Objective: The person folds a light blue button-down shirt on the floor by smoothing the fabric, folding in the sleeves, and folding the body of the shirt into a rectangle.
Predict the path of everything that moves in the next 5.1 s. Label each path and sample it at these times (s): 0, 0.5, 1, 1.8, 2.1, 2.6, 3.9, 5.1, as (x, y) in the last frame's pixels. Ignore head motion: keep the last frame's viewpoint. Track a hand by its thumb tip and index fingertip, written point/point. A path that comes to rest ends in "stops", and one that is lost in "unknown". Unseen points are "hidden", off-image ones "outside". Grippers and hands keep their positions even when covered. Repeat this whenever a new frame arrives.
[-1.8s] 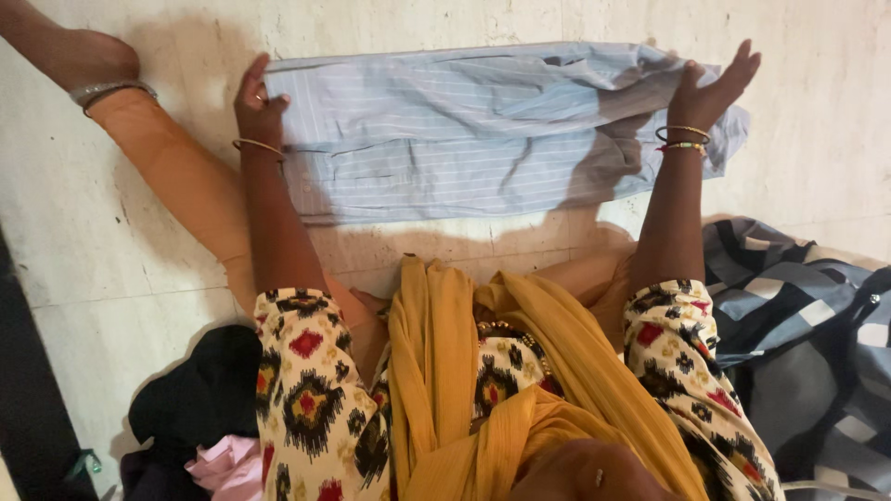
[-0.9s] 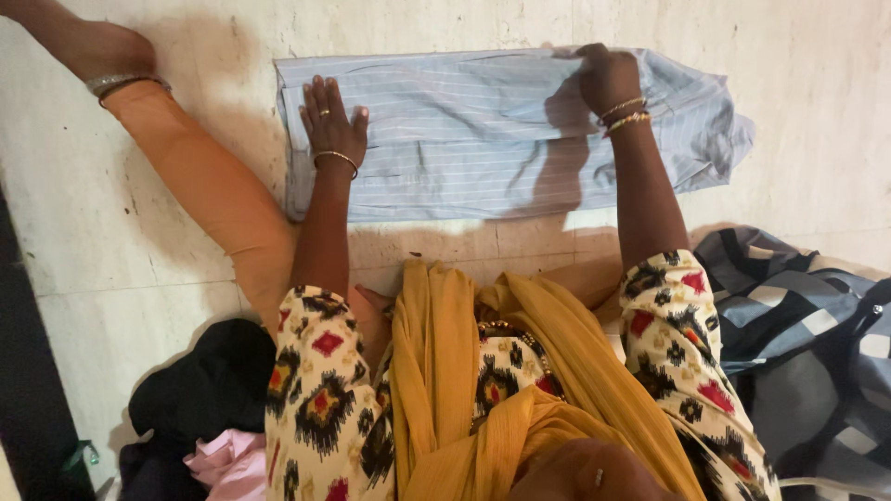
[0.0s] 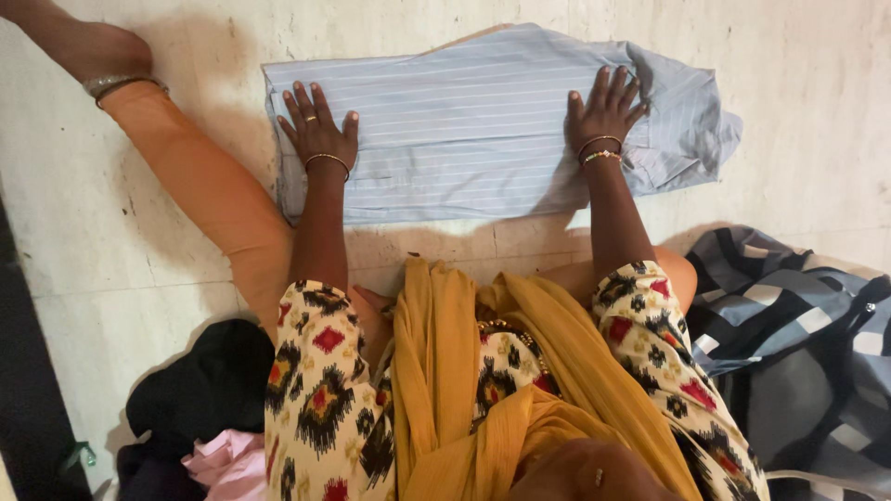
light blue striped shirt: (498, 128) (505, 129) (482, 124) (503, 130) (514, 127) (522, 124) stops
left hand: (354, 114)/(311, 85) (365, 128)/(323, 97) (315, 147)/(254, 120) (308, 143)/(258, 88) (356, 129)/(322, 66) (368, 156)/(351, 133) (416, 195)/(402, 166) (376, 163)/(371, 151)
right hand: (572, 96)/(607, 69) (521, 127)/(554, 89) (494, 157)/(511, 120) (386, 171)/(392, 129) (409, 145)/(392, 119) (482, 129)/(474, 130) (468, 176)/(474, 166) (443, 168)/(444, 141)

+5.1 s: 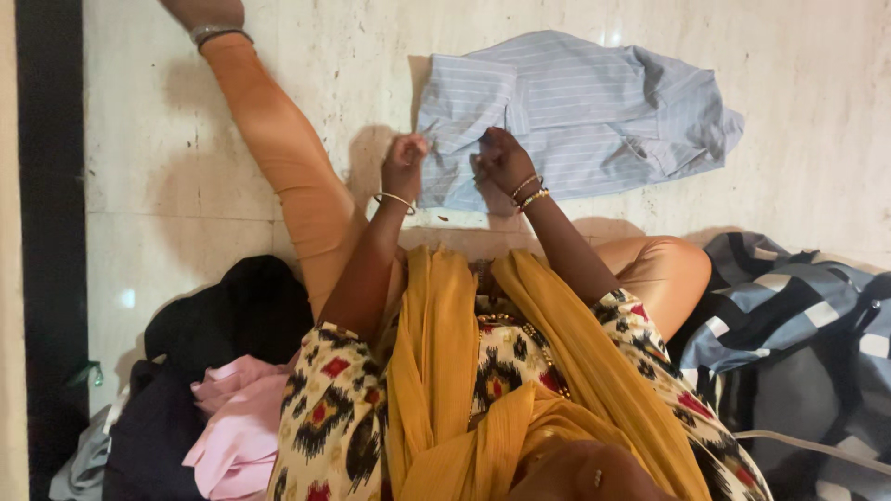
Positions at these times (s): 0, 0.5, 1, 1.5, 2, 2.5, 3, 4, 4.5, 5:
left hand: (428, 144)/(423, 133) (444, 156)/(431, 138) (457, 162)/(431, 136) (467, 184)/(438, 140) (451, 148)/(452, 140) (447, 142)/(447, 140) (464, 153)/(450, 134) (443, 132)/(446, 129) (471, 175)/(456, 132) (472, 176)/(454, 134)
right hand: (486, 158)/(490, 133) (485, 169)/(487, 153) (515, 138)/(515, 133) (484, 163)/(493, 157) (488, 148)/(485, 143) (454, 174)/(464, 166) (544, 165)/(547, 163) (540, 40)/(554, 30) (496, 146)/(517, 127) (497, 134)/(509, 121)

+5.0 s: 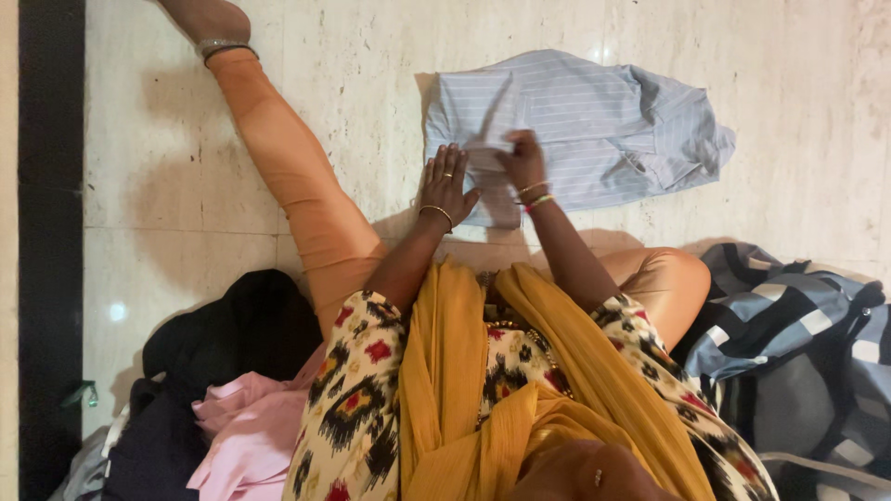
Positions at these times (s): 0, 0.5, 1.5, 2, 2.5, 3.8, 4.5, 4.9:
light blue striped shirt: (571, 134) (575, 130) (582, 131) (579, 131) (575, 119) (551, 126) (545, 129) (549, 120)
left hand: (478, 192)/(460, 151) (479, 193)/(472, 160) (482, 191)/(468, 164) (483, 190)/(474, 152) (482, 187)/(474, 150) (348, 100)/(375, 100) (428, 169)/(434, 160) (402, 95)/(375, 73)
right hand: (502, 152)/(513, 140) (449, 132)/(458, 86) (432, 134)/(447, 111) (439, 107)/(450, 98) outside (372, 165)/(366, 129) (418, 126)/(418, 103) (484, 80)/(489, 66)

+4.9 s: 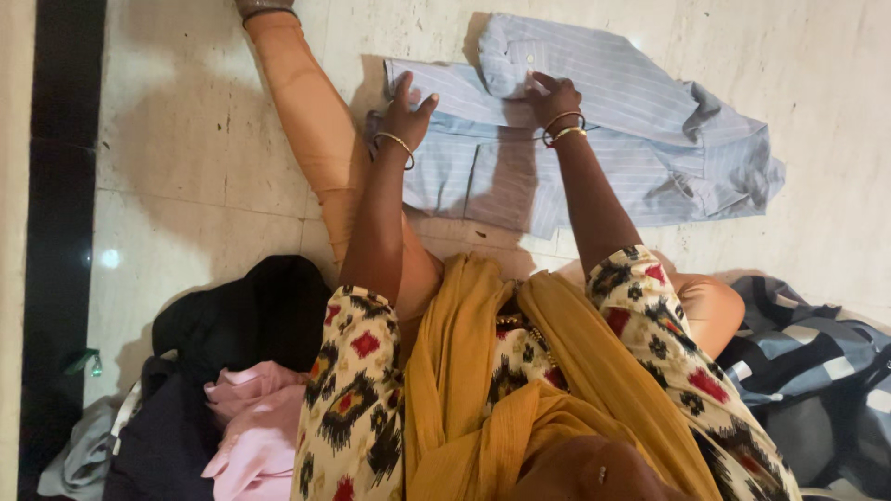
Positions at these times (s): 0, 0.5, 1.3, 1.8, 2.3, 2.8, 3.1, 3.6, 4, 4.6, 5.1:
light blue striped shirt: (585, 136) (586, 138) (572, 138) (590, 148) (568, 154) (562, 157) (563, 157) (568, 150) (574, 144) (608, 152) (612, 155)
left hand: (437, 97)/(411, 72) (424, 107)/(420, 120) (408, 115)/(403, 82) (519, 20)/outside (380, 131)/(390, 107) (372, 136)/(384, 113) (367, 135)/(379, 111) (377, 125)/(364, 82) (402, 121)/(356, 80) (470, 94)/(448, 37) (477, 186)/(447, 153)
right hand: (522, 89)/(528, 75) (534, 64)/(544, 46) (473, 203)/(468, 192) (523, 203)/(520, 199) (526, 198)/(522, 198) (602, 154)/(606, 143) (614, 153)/(608, 146) (525, 198)/(538, 195) (492, 169)/(483, 161) (532, 186)/(524, 182) (590, 170)/(589, 167)

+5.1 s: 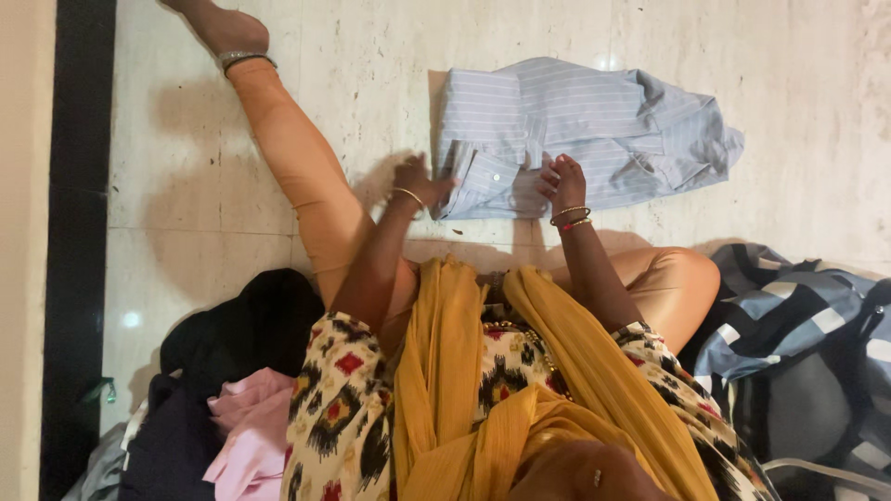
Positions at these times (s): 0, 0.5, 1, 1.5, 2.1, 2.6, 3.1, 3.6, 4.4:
left hand: (453, 183)/(423, 155) (478, 201)/(481, 177) (481, 215)/(488, 185) (462, 191)/(465, 184) (467, 185)/(467, 158) (487, 152)/(491, 134) (483, 181)/(492, 161) (464, 155)/(447, 124) (483, 175)/(489, 163)
right hand: (561, 157)/(561, 156) (540, 174)/(557, 153) (531, 179)/(530, 171) (498, 208)/(511, 197) (487, 186)/(502, 157) (457, 226)/(468, 188) (528, 139)/(539, 130) (529, 85)/(548, 66) (500, 201)/(512, 171)

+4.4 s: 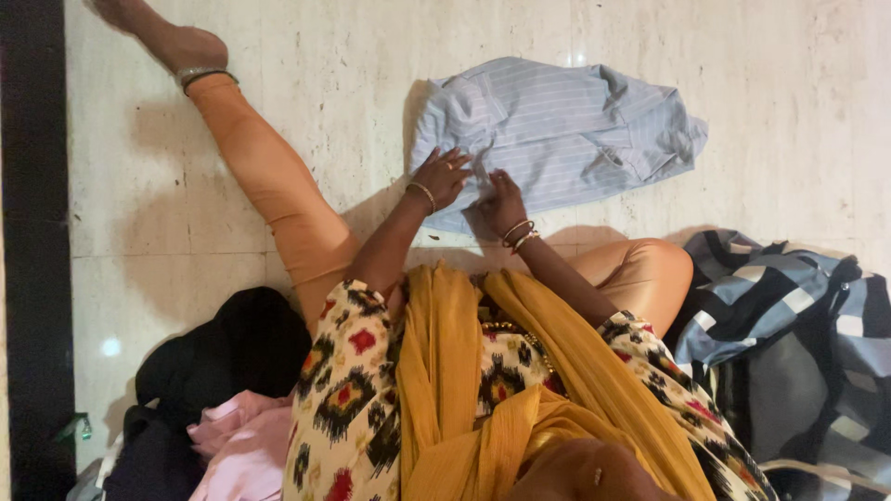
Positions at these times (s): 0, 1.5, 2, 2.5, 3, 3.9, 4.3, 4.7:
light blue striped shirt: (548, 141) (552, 139) (554, 144) (527, 134) (450, 132) stops
left hand: (462, 181)/(467, 169) (464, 158)/(462, 140) (467, 201)/(475, 176) (475, 210)/(466, 193) (456, 219)/(446, 211) (415, 183)/(412, 196) (416, 175)/(409, 178) (401, 164)/(400, 165)
right hand: (480, 206)/(491, 176) (491, 183)/(512, 156) (506, 165)/(522, 146) (479, 213)/(484, 192) (490, 205)/(491, 173) (472, 226)/(477, 205) (489, 194)/(505, 168) (500, 179)/(515, 172)

